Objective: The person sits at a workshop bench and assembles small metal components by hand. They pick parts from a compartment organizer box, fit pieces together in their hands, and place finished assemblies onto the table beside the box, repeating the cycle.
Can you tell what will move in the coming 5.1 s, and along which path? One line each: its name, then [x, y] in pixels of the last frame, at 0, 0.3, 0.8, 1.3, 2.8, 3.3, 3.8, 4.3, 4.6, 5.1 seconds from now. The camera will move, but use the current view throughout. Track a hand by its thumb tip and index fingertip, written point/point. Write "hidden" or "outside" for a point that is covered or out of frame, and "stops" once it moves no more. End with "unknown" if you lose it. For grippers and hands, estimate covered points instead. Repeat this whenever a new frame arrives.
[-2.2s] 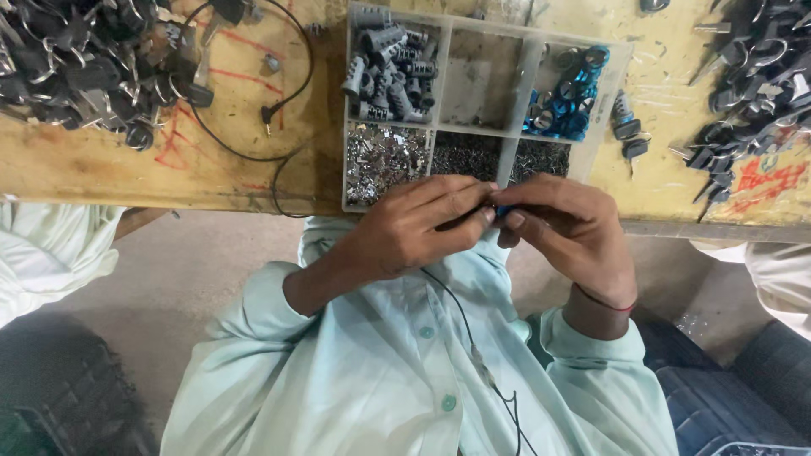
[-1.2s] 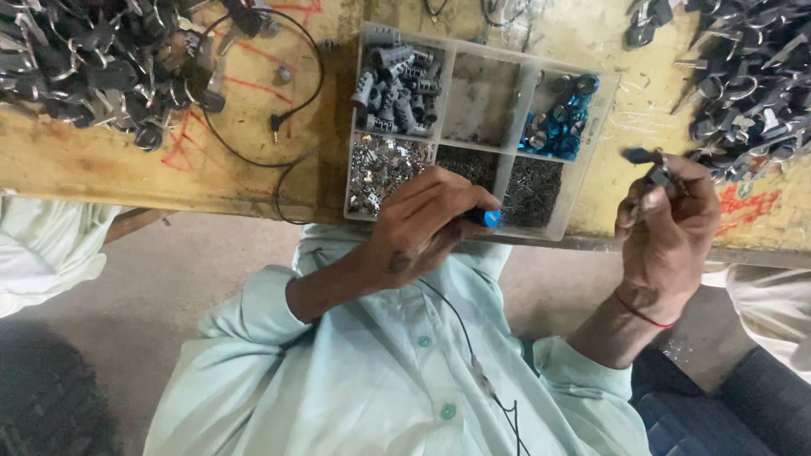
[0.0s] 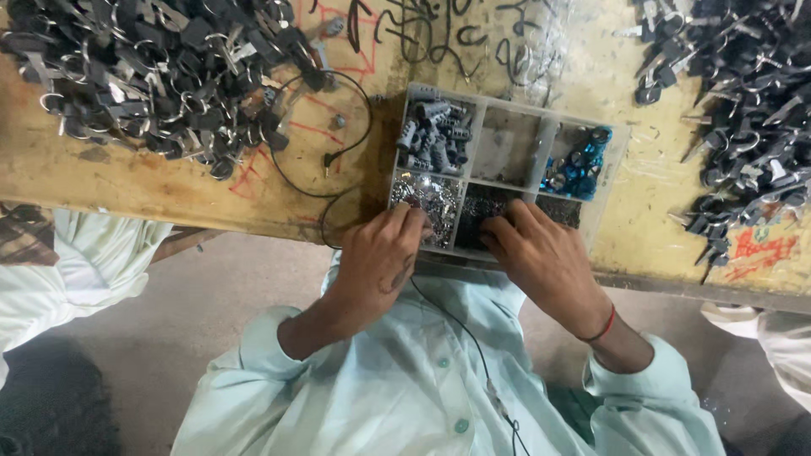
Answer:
left hand: [416, 247]/[420, 227] [421, 240]/[419, 230] [426, 244]/[425, 234] [493, 261]/[500, 245] [475, 264]/[478, 255] [485, 268]/[486, 257] [490, 272]/[494, 262] [490, 267]/[494, 254] [470, 256]/[476, 256] [466, 258]/[470, 257]
right hand: [489, 242]/[494, 231] [487, 238]/[492, 225] [501, 237]/[503, 225] [516, 260]/[516, 262] [540, 256]/[551, 251] [548, 252]/[554, 241] [511, 277]/[518, 266] [507, 274]/[508, 270] [480, 178]/[481, 158] [489, 268]/[492, 238]

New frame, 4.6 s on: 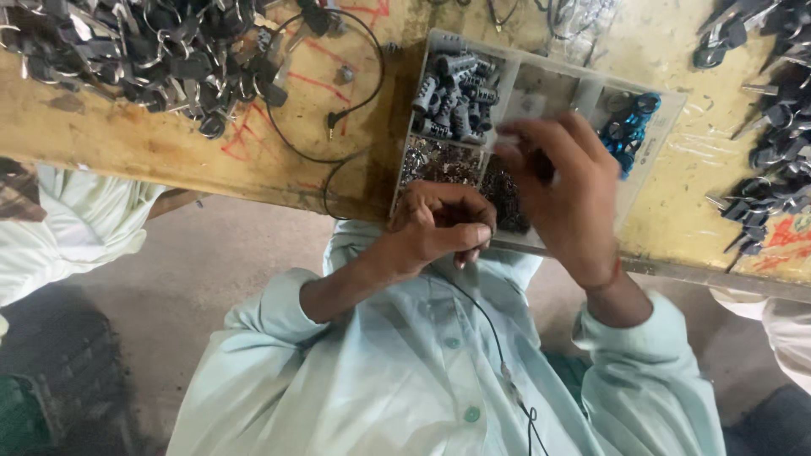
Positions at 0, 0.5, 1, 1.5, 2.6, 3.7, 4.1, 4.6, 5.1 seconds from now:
grey slotted lock cylinder: hidden [513, 225] [507, 232] [496, 226] [516, 240] [495, 220] [509, 228] [582, 194] [671, 152]
blue metal cap: hidden hidden hidden hidden [518, 241] [513, 227] [521, 231] [588, 200] [668, 163]
pair of black-headed keys on a ring: hidden hidden hidden hidden hidden [693, 146] [559, 240] [722, 162] [660, 185]
left hand: [485, 232]/[491, 232] [482, 236]/[487, 234] [497, 237]/[482, 235] [491, 233]/[497, 216] [499, 257]/[505, 250] [501, 231]/[517, 213] [502, 235]/[520, 211] [462, 210]/[459, 193] [438, 209]/[430, 202]
right hand: [501, 145]/[505, 123] [503, 244]/[511, 213] [531, 231]/[525, 219] [604, 132]/[601, 116] [528, 245]/[541, 220] [682, 140]/[703, 135] [561, 237]/[552, 211] [655, 201]/[710, 156] [500, 215]/[507, 204]

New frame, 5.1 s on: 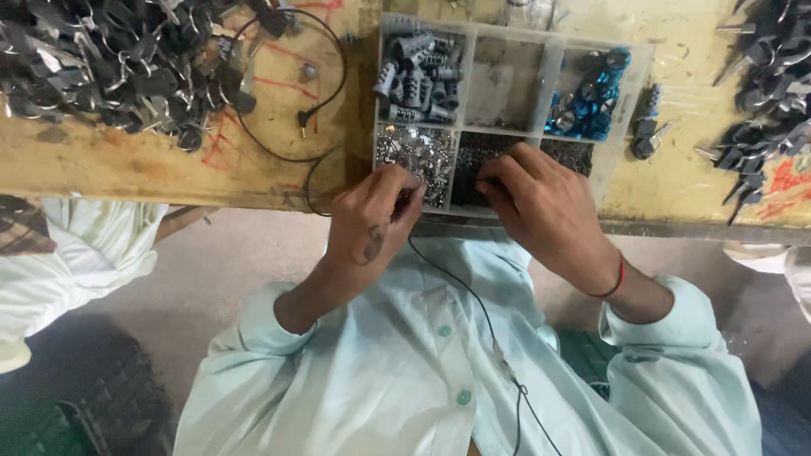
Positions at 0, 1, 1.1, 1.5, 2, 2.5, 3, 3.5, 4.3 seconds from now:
left hand: [423, 192]/[413, 185] [473, 200]/[479, 183] [481, 205]/[489, 189] [495, 221]/[503, 208] [489, 211]/[491, 194] [480, 209]/[481, 198] [493, 217]/[497, 205] [496, 225]/[501, 213] [478, 228]/[486, 225]
right hand: [488, 191]/[493, 179] [505, 194]/[500, 180] [508, 205]/[506, 196] [515, 221]/[508, 218] [507, 208]/[518, 195] [553, 199]/[565, 193] [551, 213]/[555, 207] [515, 223]/[529, 218] [469, 93]/[466, 63]

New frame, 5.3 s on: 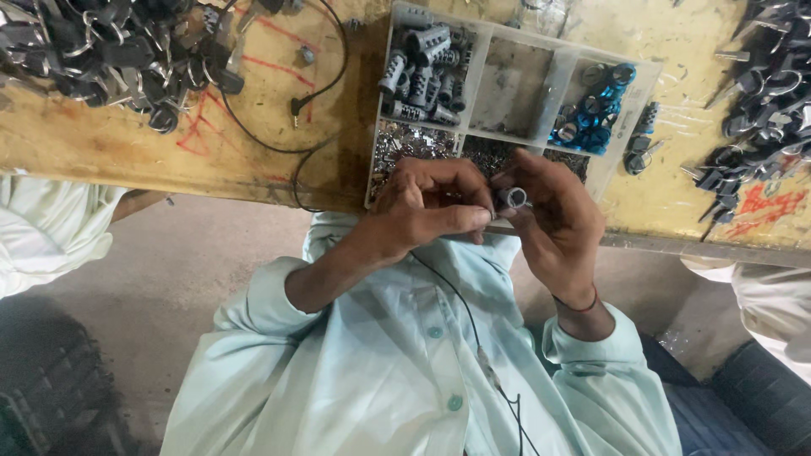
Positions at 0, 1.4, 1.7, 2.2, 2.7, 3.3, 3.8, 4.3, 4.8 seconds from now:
grey slotted lock cylinder: [648, 119] [648, 119] [648, 119] [648, 119] [636, 127] [585, 194] [530, 264] hidden hidden
pair of black-headed keys on a ring: [637, 153] [637, 153] [637, 153] [637, 153] [627, 165] [568, 200] [528, 236] hidden hidden
grey slotted lock cylinder: [512, 199] [499, 212] [500, 209] [498, 226] [493, 221] [498, 221] [506, 186] hidden hidden
blue metal cap: hidden hidden [510, 207] [508, 228] [506, 221] [510, 222] [510, 201] hidden hidden
left hand: [483, 215]/[487, 214] [490, 226]/[496, 211] [483, 230]/[491, 220] [495, 243]/[516, 217] [495, 227]/[516, 203] [482, 230]/[510, 200] [502, 252]/[498, 244] [415, 192]/[418, 176] [419, 205]/[410, 194]
right hand: [511, 203]/[515, 172] [613, 106]/[617, 96] [555, 220]/[547, 200] [501, 223]/[515, 201] [612, 176]/[638, 172] [553, 207]/[594, 214] [521, 287]/[501, 203] [485, 198]/[491, 186] [483, 187]/[486, 178]

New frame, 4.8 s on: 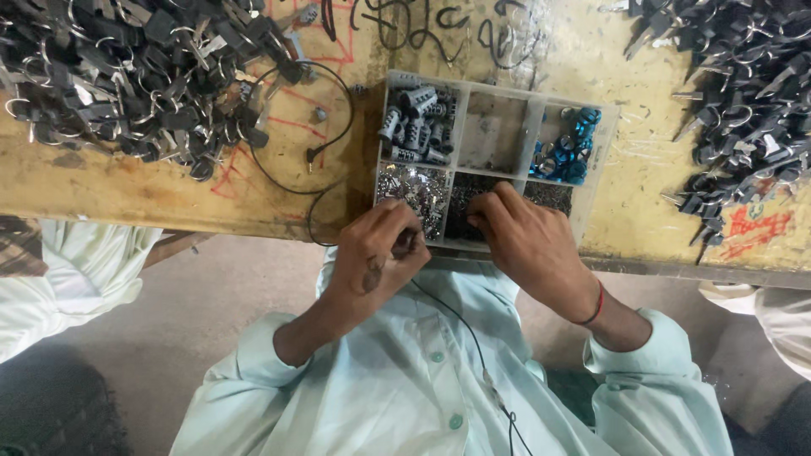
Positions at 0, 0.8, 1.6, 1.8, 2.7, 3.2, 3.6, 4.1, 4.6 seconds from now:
left hand: [421, 241]/[412, 231] [486, 233]/[492, 214] [482, 248]/[494, 228] [480, 247]/[488, 219] [481, 255]/[484, 245] [489, 253]/[496, 244] [488, 260]/[492, 246] [458, 260]/[466, 256] [468, 257]/[472, 250]
right hand: [479, 223]/[481, 215] [504, 222]/[490, 225] [504, 236]/[490, 242] [502, 233]/[502, 231] [553, 227]/[564, 223] [501, 258]/[506, 251] [503, 264]/[513, 257] [484, 190]/[481, 173] [467, 123]/[457, 105]

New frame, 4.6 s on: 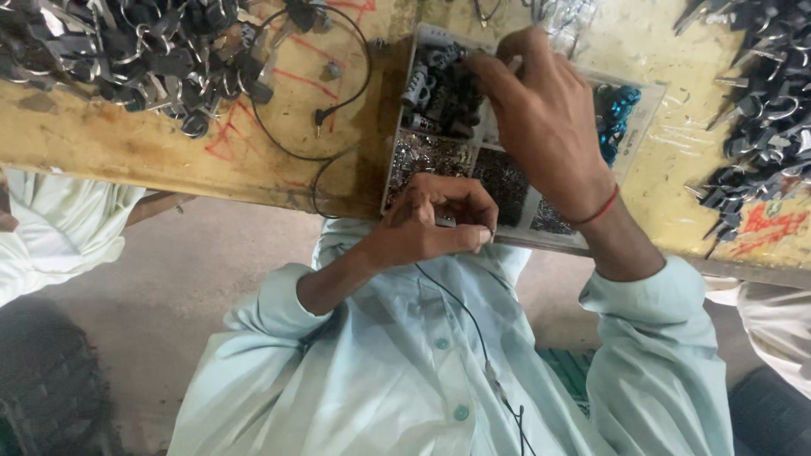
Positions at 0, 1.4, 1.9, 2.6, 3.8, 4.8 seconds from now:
grey slotted lock cylinder: hidden [499, 217] [506, 208] [525, 179] [523, 186] [509, 211]
blue metal cap: hidden hidden hidden hidden [541, 184] [514, 213]
left hand: [481, 239]/[485, 231] [484, 227]/[475, 223] [499, 224]/[483, 224] [514, 198]/[518, 178] [485, 209]/[517, 194] [483, 236]/[496, 222]
right hand: [492, 92]/[485, 71] [518, 216]/[505, 204] [526, 210]/[515, 202] [593, 112]/[605, 99] [545, 194]/[542, 180] [530, 215]/[529, 209]

